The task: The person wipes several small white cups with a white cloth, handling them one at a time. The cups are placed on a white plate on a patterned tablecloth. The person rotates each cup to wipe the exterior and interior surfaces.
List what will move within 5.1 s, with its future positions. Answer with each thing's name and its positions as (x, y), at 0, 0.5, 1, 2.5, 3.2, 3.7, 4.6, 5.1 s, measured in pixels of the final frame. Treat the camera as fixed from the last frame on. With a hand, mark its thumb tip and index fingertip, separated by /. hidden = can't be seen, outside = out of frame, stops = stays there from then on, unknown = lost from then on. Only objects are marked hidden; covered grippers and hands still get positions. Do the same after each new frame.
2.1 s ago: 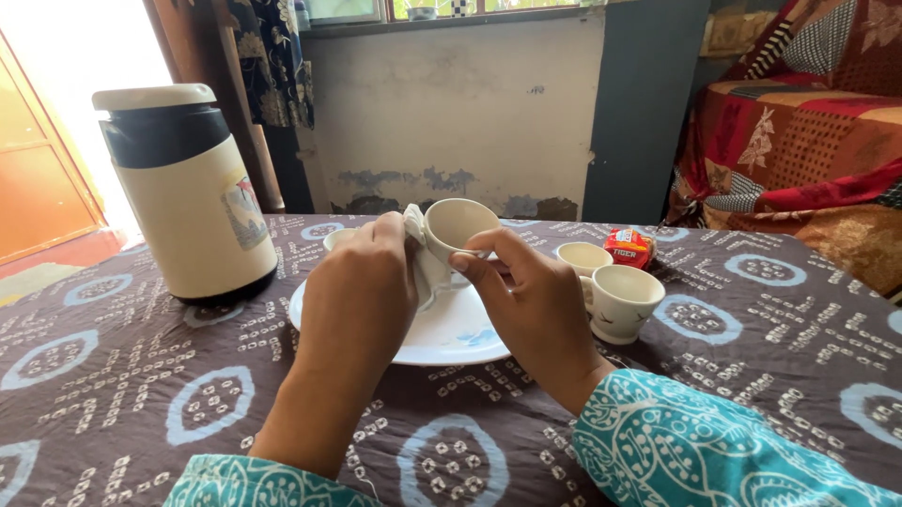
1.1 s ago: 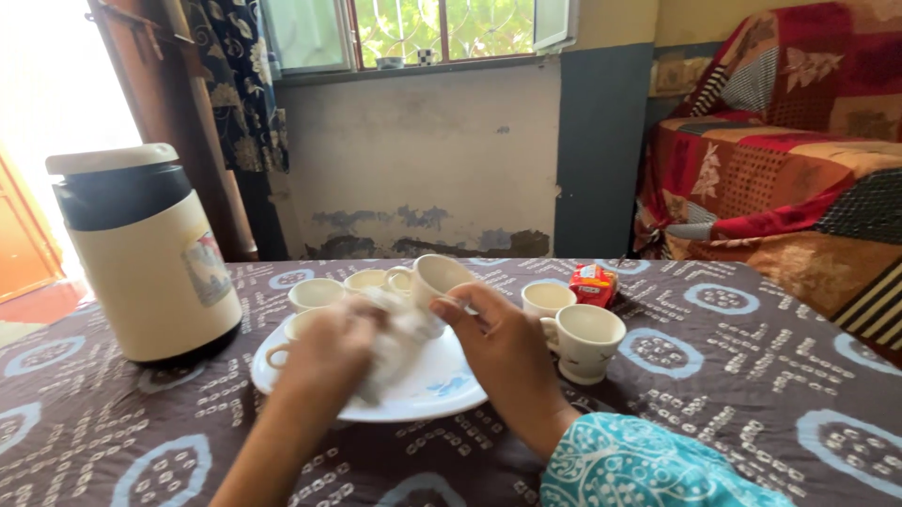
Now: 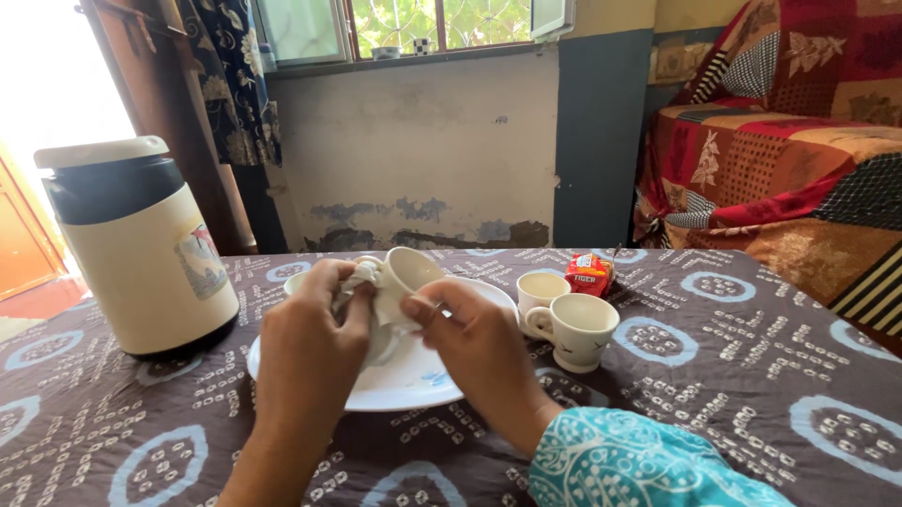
small white cup: (407, 283) (422, 273) (399, 299) (413, 292) (421, 314) (413, 295) (406, 297) (408, 302)
white cloth: (369, 303) (397, 335) (352, 295) (374, 325) (412, 312) (380, 317) (383, 339) (380, 307)
left hand: (367, 278)/(359, 274) (392, 313)/(383, 299) (350, 274)/(338, 255) (384, 280)/(378, 284) (401, 326)/(400, 301) (361, 278)/(355, 274) (374, 308)/(367, 298) (358, 281)/(345, 276)
right hand: (413, 304)/(415, 313) (428, 286)/(423, 300) (405, 325)/(417, 323) (442, 284)/(430, 274) (428, 289)/(413, 313) (420, 302)/(411, 325) (430, 291)/(413, 313) (412, 303)/(402, 320)

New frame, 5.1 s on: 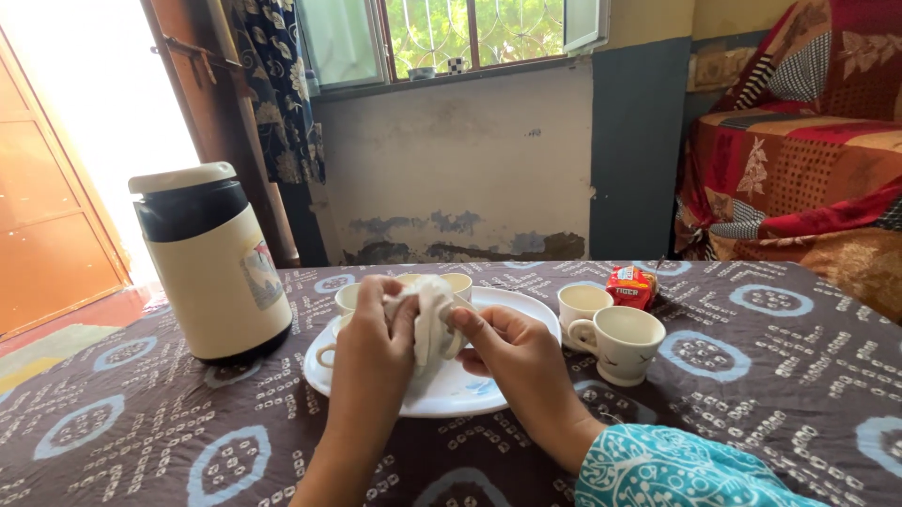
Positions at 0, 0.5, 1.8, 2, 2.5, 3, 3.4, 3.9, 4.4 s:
small white cup: (457, 317) (477, 302) (458, 312) (456, 315) (463, 309) stops
white cloth: (430, 321) (451, 341) (391, 309) (403, 312) (419, 297) (440, 318) (428, 339) (441, 333) (436, 337)
left hand: (410, 297)/(397, 291) (455, 336)/(440, 303) (383, 288)/(388, 268) (393, 297)/(400, 270) (416, 297)/(413, 272) (439, 320)/(433, 297) (431, 338)/(431, 312) (443, 338)/(439, 318) (440, 345)/(435, 323)
right hand: (461, 317)/(449, 333) (487, 303)/(476, 324) (468, 309)/(464, 330) (465, 314)/(463, 335) (472, 308)/(467, 329) stops

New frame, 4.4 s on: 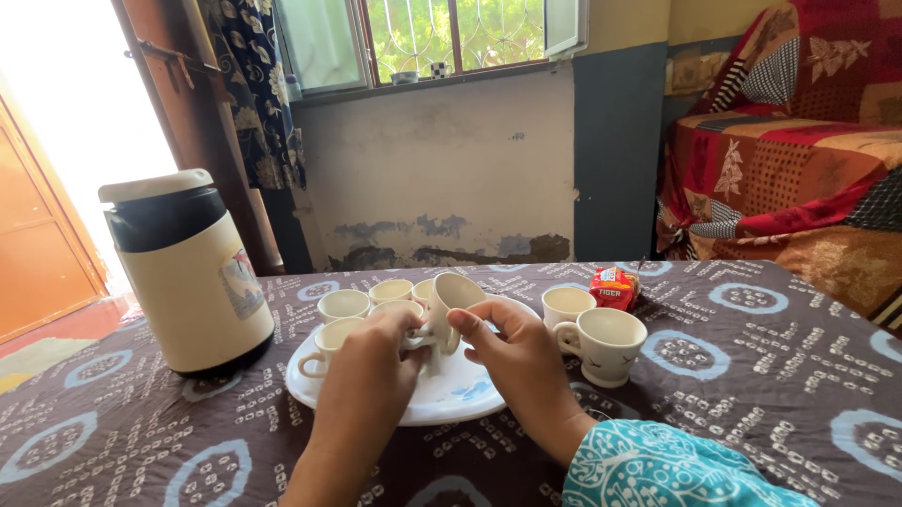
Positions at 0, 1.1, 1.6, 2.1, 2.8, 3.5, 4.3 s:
small white cup: (451, 307) (432, 315) (439, 311) (443, 311) (443, 297) (417, 308) (424, 315)
white cloth: (421, 341) (389, 333) (403, 322) (410, 324) (418, 331) (379, 333) (379, 300)
left hand: (425, 349)/(419, 327) (393, 319)/(388, 310) (402, 326)/(405, 296) (420, 329)/(404, 303) (419, 344)/(402, 317) (370, 301)/(378, 306) (392, 291)/(381, 280)
right hand: (455, 315)/(455, 331) (437, 334)/(449, 336) (440, 331)/(456, 332) (439, 325)/(448, 331) (445, 320)/(451, 317) (439, 326)/(437, 329) (425, 344)/(414, 318)

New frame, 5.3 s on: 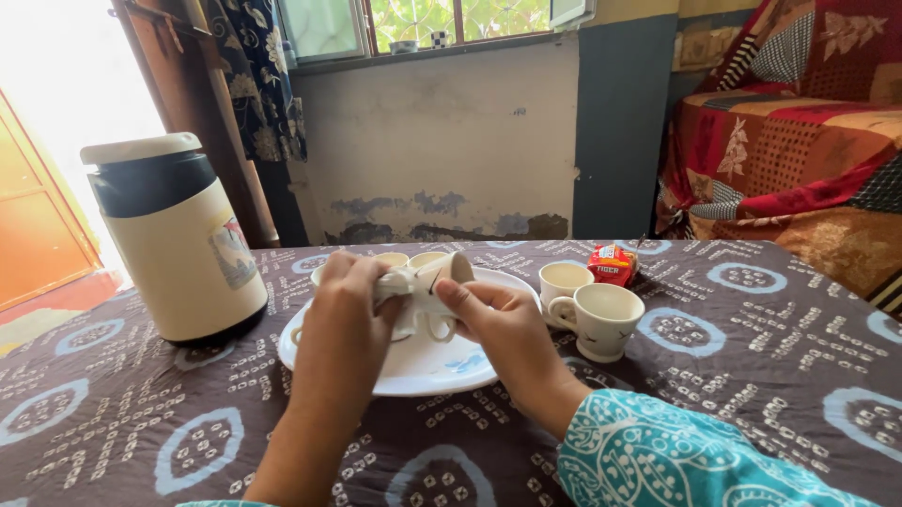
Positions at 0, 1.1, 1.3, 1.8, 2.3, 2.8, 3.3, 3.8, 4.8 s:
small white cup: (438, 283) (439, 288) (444, 282) (445, 289) (442, 293) (441, 292) (439, 294) (447, 291) (461, 283)
white cloth: (395, 286) (409, 308) (434, 306) (421, 299) (412, 298) (412, 299) (408, 294) (421, 312) (436, 325)
left hand: (405, 294)/(387, 279) (408, 316)/(392, 294) (444, 311)/(421, 300) (429, 308)/(420, 285) (414, 311)/(418, 281) (408, 306)/(413, 267) (408, 300)/(410, 266) (419, 313)/(428, 279) (435, 332)/(452, 305)
right hand: (449, 286)/(430, 306) (448, 288)/(426, 307) (456, 283)/(432, 301) (445, 292)/(426, 307) (438, 305)/(434, 318) (431, 311)/(436, 321) (426, 314)/(435, 323) (448, 291)/(435, 315) (473, 274)/(448, 302)

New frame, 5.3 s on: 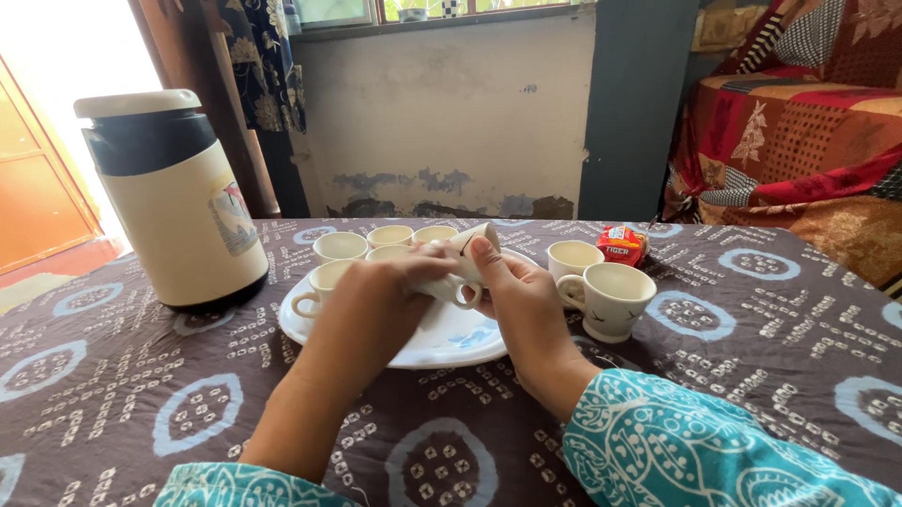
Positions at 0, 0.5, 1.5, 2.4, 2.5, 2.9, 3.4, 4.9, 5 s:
small white cup: (469, 253) (450, 265) (428, 274) (421, 246) (419, 243) (448, 255) (435, 273) (469, 248) (467, 249)
white cloth: (438, 286) (415, 277) (390, 282) (359, 211) (353, 208) (416, 255) (398, 249) (427, 265) (422, 257)
left hand: (432, 291)/(453, 264) (406, 276)/(412, 245) (379, 266)/(377, 255) (379, 205)/(360, 190) (374, 209)/(358, 195) (420, 253)/(403, 232) (400, 252)/(386, 226) (438, 272)/(431, 254) (436, 272)/(432, 248)
right hand: (484, 243)/(455, 269) (461, 254)/(442, 289) (421, 300)/(428, 305) (407, 283)/(407, 250) (414, 278)/(408, 244) (440, 286)/(440, 278) (420, 314)/(432, 300) (456, 263)/(457, 289) (453, 263)/(459, 290)

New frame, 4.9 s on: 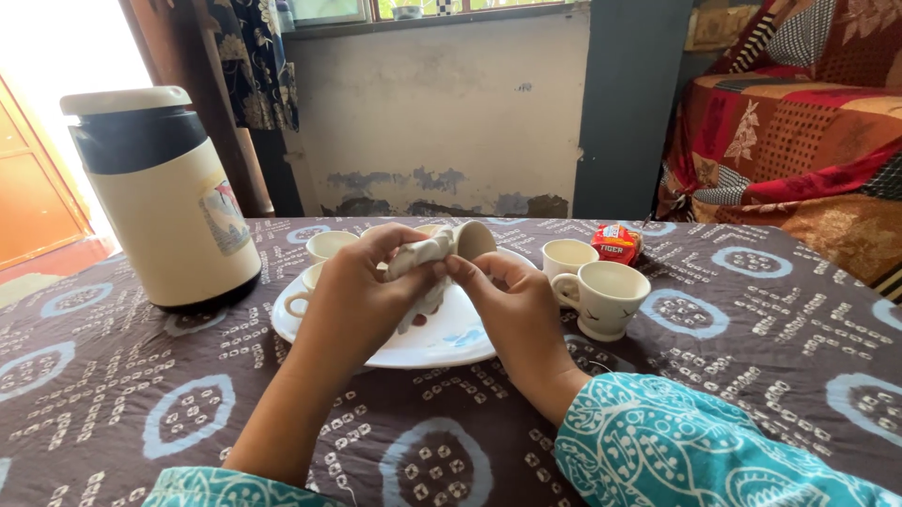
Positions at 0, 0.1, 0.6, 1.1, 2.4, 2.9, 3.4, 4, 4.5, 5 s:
small white cup: (464, 246) (462, 247) (462, 245) (451, 244) (443, 263) (440, 284) (445, 284) (444, 291) (431, 298) (428, 304)
white cloth: (421, 263) (417, 255) (421, 269) (417, 269) (400, 273) (399, 274) (404, 272) (408, 272) (393, 283) (396, 269)
left hand: (433, 270)/(425, 252) (430, 270)/(427, 247) (428, 279)/(431, 260) (427, 281)/(415, 266) (401, 279)/(407, 257) (388, 283)/(401, 260) (395, 280)/(408, 250) (403, 279)/(413, 253) (387, 293)/(392, 268) (385, 275)/(398, 247)
right hand: (450, 261)/(452, 287) (447, 261)/(454, 288) (454, 251)/(452, 285) (455, 248)/(447, 281) (424, 290)/(446, 289) (434, 319)/(469, 221) (434, 319)/(449, 247) (432, 329)/(446, 255) (426, 336)/(431, 255) (424, 343)/(444, 253)

